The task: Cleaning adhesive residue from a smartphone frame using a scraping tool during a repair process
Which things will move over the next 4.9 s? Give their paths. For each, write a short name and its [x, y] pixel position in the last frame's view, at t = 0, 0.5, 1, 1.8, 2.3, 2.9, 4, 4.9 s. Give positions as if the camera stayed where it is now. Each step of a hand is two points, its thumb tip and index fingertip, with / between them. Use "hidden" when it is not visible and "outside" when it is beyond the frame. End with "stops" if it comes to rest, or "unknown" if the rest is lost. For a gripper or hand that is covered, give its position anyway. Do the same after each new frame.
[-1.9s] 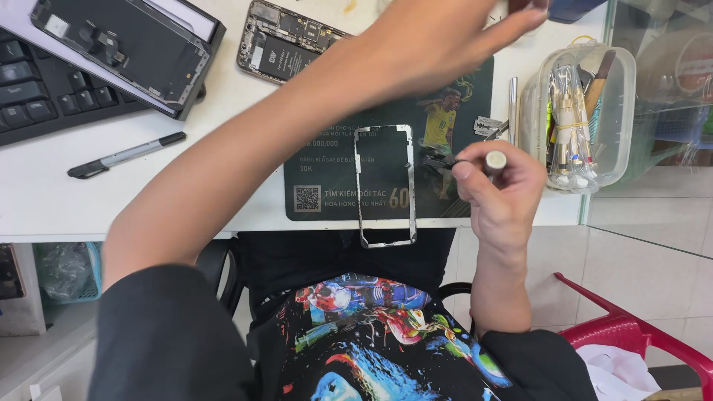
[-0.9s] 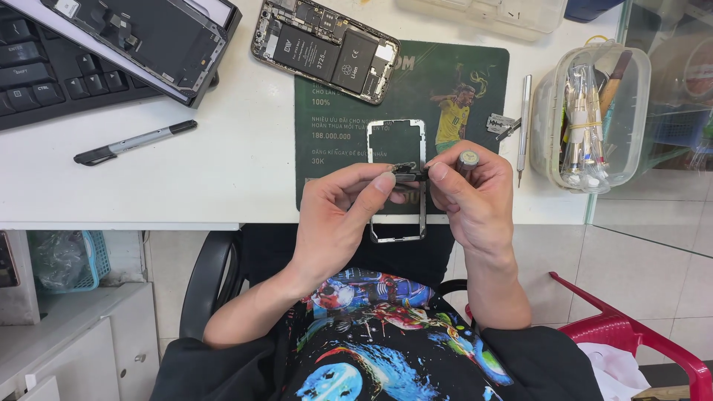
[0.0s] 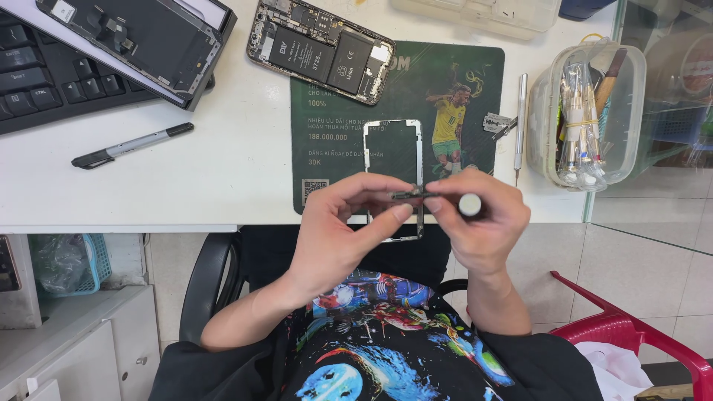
thin phone screen frame: [393, 180] [393, 180] [393, 180] [393, 180] [393, 180] [379, 175] [372, 170] [367, 170]
small black flex cable component: [412, 195] [425, 261] [412, 235] hidden hidden hidden hidden hidden
grey precision screwdriver: [469, 206] [456, 281] [458, 263] [477, 200] [467, 208] [458, 207] [513, 172] [499, 138]
silver scraping knife: [520, 127] [520, 127] [520, 127] [520, 127] [520, 127] [520, 127] [520, 164] [521, 169]
left hand: [407, 212]/[410, 187] [394, 257]/[410, 254] [406, 228]/[406, 224] [519, 24]/[497, 22] unknown
right hand: [424, 194]/[429, 186] [461, 246]/[449, 243] [444, 228]/[460, 215] [451, 166]/[452, 159] [435, 181]/[443, 168] [425, 198]/[439, 170] [505, 192]/[524, 176] [520, 205]/[526, 198]

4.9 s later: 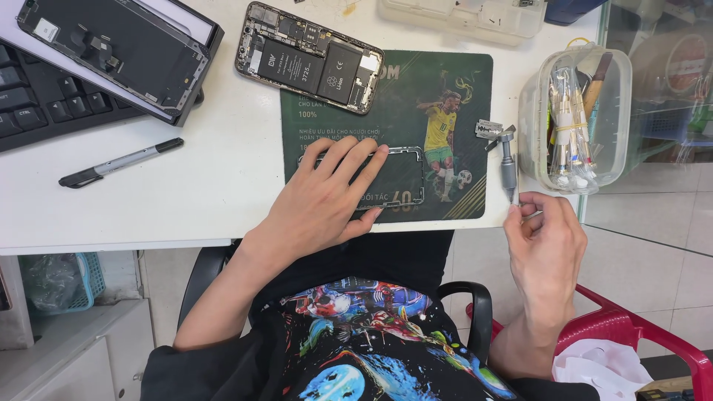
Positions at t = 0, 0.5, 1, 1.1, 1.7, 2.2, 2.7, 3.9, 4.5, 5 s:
silver scraping knife: [517, 173] [540, 210] [476, 159] [475, 157] [469, 153] [466, 155] [461, 159] [459, 157] [456, 153] [450, 156]
right hand: [517, 208]/[523, 201] [538, 228]/[552, 224] [462, 156]/[472, 154] [463, 153]/[481, 149] [458, 146]/[519, 133] [454, 145]/[504, 146] [450, 148]/[495, 158] [451, 148]/[495, 156] [444, 145]/[489, 148] [439, 148]/[484, 156]

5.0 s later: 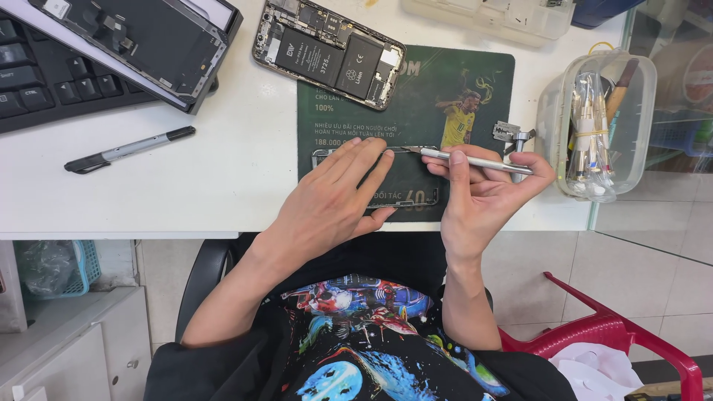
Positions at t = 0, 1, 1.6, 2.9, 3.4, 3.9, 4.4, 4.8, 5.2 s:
silver scraping knife: [469, 159] [462, 160] [462, 163] [454, 163] [452, 164] [462, 164] [456, 164] [462, 162] [482, 166]
right hand: [457, 150]/[503, 161] [453, 151]/[499, 165] [453, 153]/[497, 169] [447, 153]/[491, 170] [445, 153]/[490, 173] [454, 153]/[497, 172] [450, 154]/[494, 173] [453, 152]/[497, 170] [474, 153]/[517, 173]

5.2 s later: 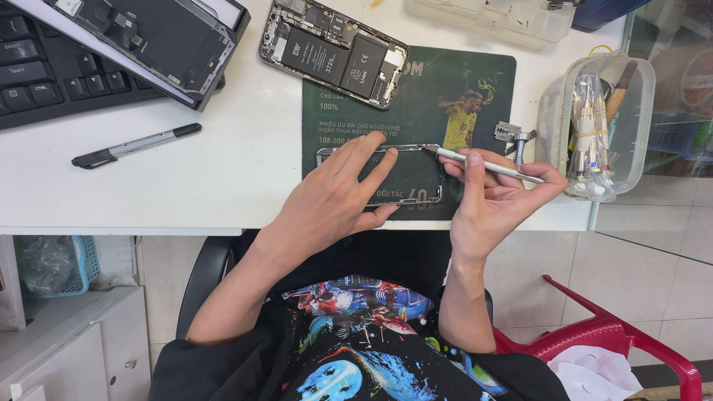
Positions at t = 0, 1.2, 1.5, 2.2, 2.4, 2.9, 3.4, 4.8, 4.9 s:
silver scraping knife: [483, 164] [481, 165] [479, 166] [486, 167] [487, 168] [479, 164] [483, 164] [467, 162] [461, 160]
right hand: [475, 151]/[518, 171] [474, 152]/[515, 172] [474, 154]/[515, 173] [481, 155]/[521, 173] [483, 155]/[522, 175] [474, 152]/[514, 168] [475, 151]/[516, 169] [458, 150]/[499, 166] [453, 149]/[497, 165]

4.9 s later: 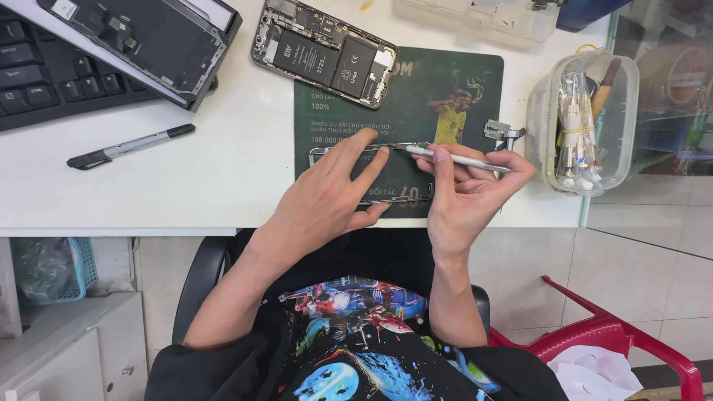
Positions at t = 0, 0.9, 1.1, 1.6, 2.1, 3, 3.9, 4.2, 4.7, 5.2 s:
silver scraping knife: [452, 157] [446, 153] [439, 151] [448, 155] [445, 155] [441, 155] [433, 155] [432, 156] [428, 156] [427, 155]
left hand: [385, 201]/[383, 151] [378, 200]/[371, 151] [374, 201]/[369, 151] [380, 200]/[365, 153] [377, 197]/[365, 152] [379, 198]/[363, 153] [381, 203]/[357, 153] stops
right hand: [444, 147]/[486, 161] [439, 143]/[481, 152] [429, 144]/[471, 149] [441, 146]/[481, 155] [436, 146]/[476, 156] [434, 147]/[474, 155] [427, 148]/[471, 148] [425, 148]/[468, 150] [420, 150]/[466, 151] [418, 150]/[464, 149]

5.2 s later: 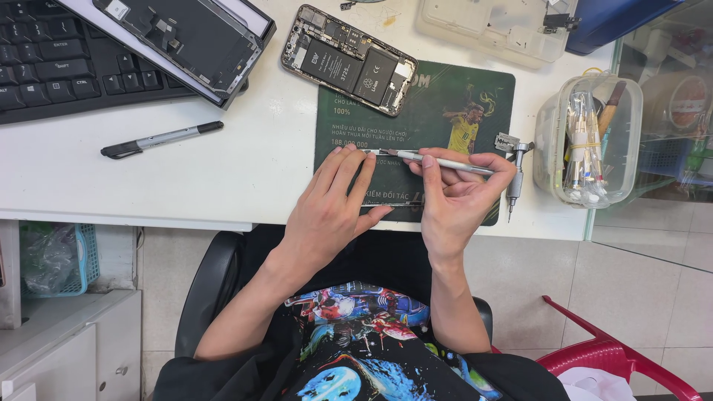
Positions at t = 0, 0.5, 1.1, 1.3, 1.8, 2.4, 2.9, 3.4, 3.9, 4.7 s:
silver scraping knife: [439, 160] [440, 159] [438, 157] [438, 157] [437, 164] [428, 166] [434, 171] [430, 166] [418, 167] [418, 168]
right hand: [431, 156]/[475, 157] [431, 154]/[473, 153] [428, 153]/[470, 150] [429, 153]/[471, 151] [426, 156]/[471, 159] [414, 160]/[447, 161] [424, 168]/[454, 176] [422, 163]/[446, 170] [415, 164]/[421, 164] [416, 166]/[421, 168]

